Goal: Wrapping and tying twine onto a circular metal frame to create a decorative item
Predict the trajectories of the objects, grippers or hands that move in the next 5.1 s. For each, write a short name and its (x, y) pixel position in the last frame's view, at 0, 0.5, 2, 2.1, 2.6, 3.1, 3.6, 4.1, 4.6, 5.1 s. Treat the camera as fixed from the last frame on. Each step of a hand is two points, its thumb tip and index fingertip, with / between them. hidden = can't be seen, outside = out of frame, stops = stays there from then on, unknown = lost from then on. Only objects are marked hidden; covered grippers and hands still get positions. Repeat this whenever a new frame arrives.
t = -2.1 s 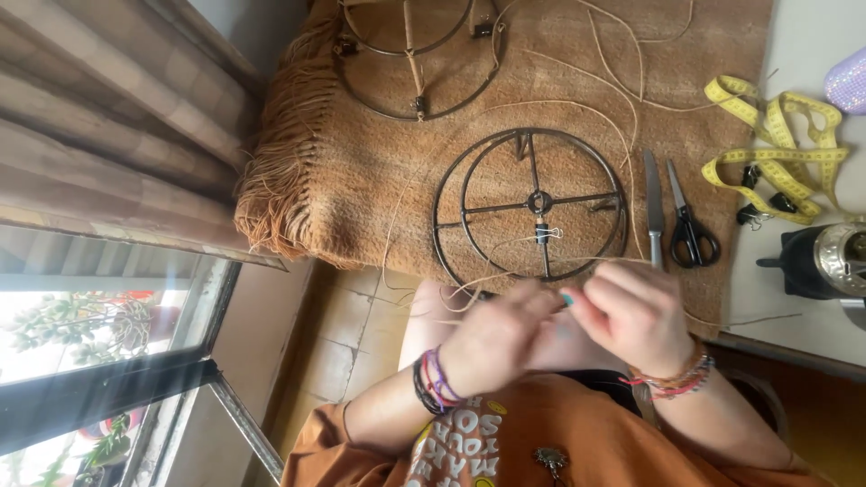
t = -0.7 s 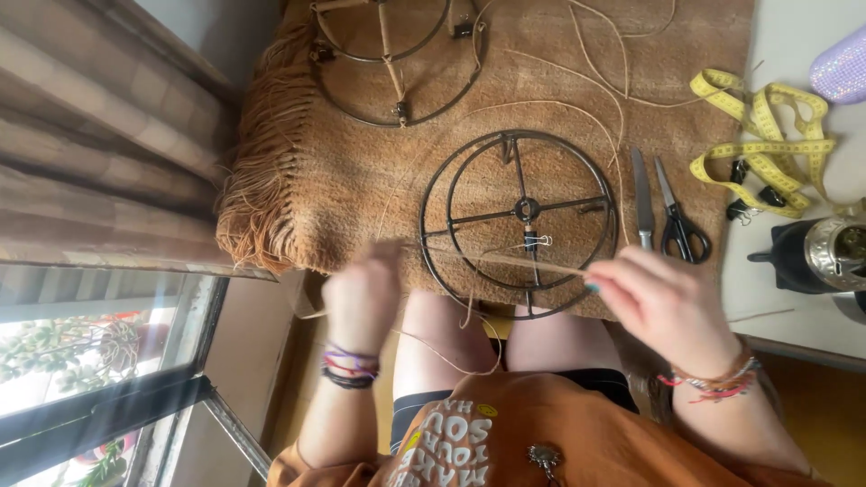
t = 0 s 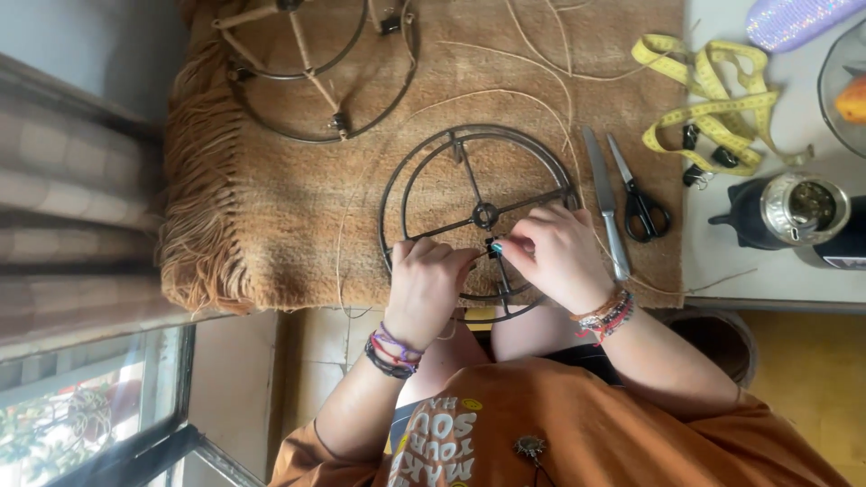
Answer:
circular metal frame with spokes: (484, 216) (475, 213) (470, 223) (469, 225) (475, 219) stops
length of tan twine: (476, 253) (477, 249) (482, 244) (473, 241) (482, 256) (460, 237) (460, 228) (490, 279) (531, 220) (511, 204)
black binder clip: (494, 248) (623, 172) (603, 173) stops
left hand: (473, 258)/(475, 253) (439, 268)/(458, 243) (450, 266)/(452, 279) (440, 263)/(442, 275) (458, 261)/(466, 249) (377, 230)/(404, 251) (413, 137)/(444, 104) (491, 206)/(514, 174) (521, 223)/(523, 227) (509, 249)/(495, 244)
right hand: (498, 245)/(519, 248) (619, 174)/(639, 177) (529, 222)/(533, 227) (525, 216)/(528, 241) (497, 260)/(486, 256) (489, 255)/(486, 263) (487, 252)/(484, 259) (486, 260)/(483, 264) (484, 260)/(482, 264) (525, 228)/(519, 231)

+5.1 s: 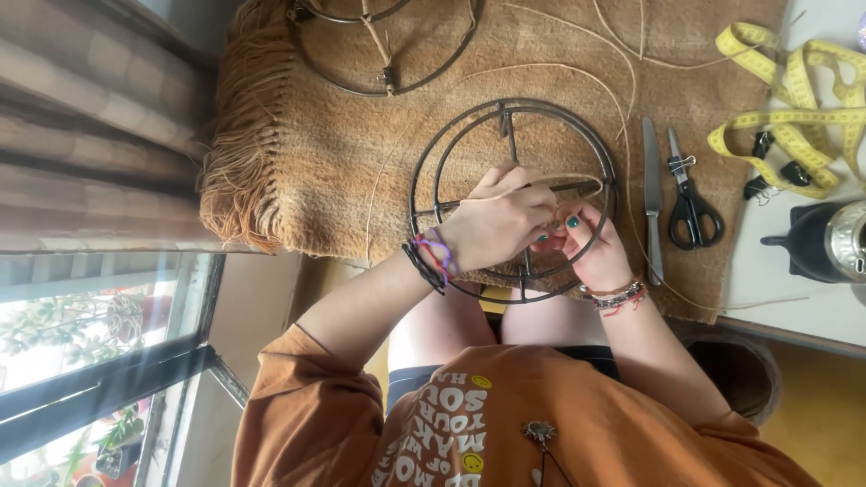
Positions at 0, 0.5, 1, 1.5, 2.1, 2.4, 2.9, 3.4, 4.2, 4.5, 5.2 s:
length of tan twine: (558, 189) (516, 228) (513, 218) (509, 216) (543, 202) (547, 205) (516, 225) (516, 228) (518, 253) (518, 211) (511, 236)
left hand: (548, 234)/(535, 226) (503, 241)/(500, 256) (477, 220)/(483, 239) (455, 191)/(462, 210) (529, 252)/(538, 236) (530, 251)/(524, 232) (496, 238)/(489, 257) (488, 232)/(481, 230) (535, 200)/(521, 229) (516, 222)/(510, 253) (492, 256)/(493, 249)
right hand: (566, 218)/(559, 220) (535, 239)/(534, 227) (529, 228)/(498, 237) (519, 238)/(527, 257) (541, 243)/(542, 257) (575, 228)/(563, 242) (546, 243)/(540, 240) (528, 233)/(496, 241) (528, 250)/(518, 260) (527, 262)/(523, 251) (526, 261)/(518, 263)

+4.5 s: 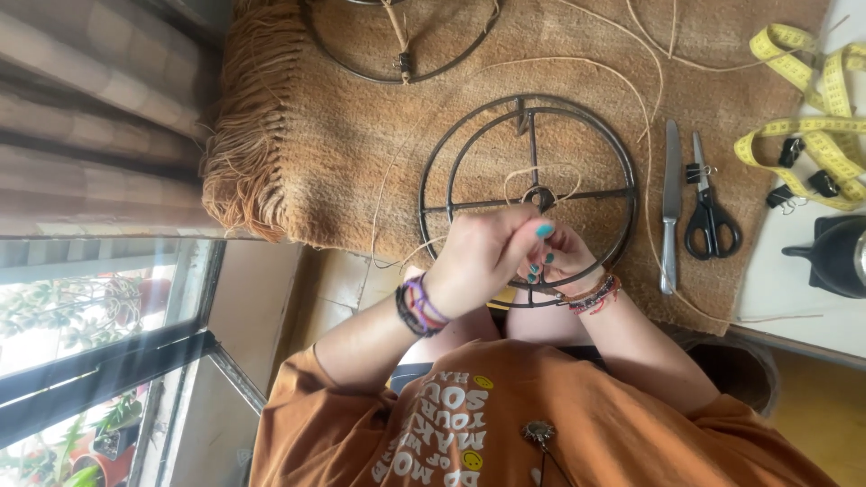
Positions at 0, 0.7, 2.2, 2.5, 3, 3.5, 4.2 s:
length of tan twine: (540, 204) (531, 230) (548, 219) (538, 226) (539, 224) (538, 224) (543, 214)
black binder clip: (694, 173) (694, 173) (694, 173) (694, 173) (694, 173) (717, 180) (564, 249)
left hand: (544, 220)/(533, 253) (511, 252)/(511, 244) (560, 242)/(544, 254) (531, 250)/(530, 256) (534, 247)/(535, 248) (519, 234)/(519, 238) (529, 227)/(528, 226)
right hand: (542, 256)/(538, 244) (543, 256)/(533, 258) (540, 253)/(549, 218) (544, 244)/(536, 264) (555, 220)/(549, 239) (702, 177)/(721, 173) (584, 258)/(574, 245)

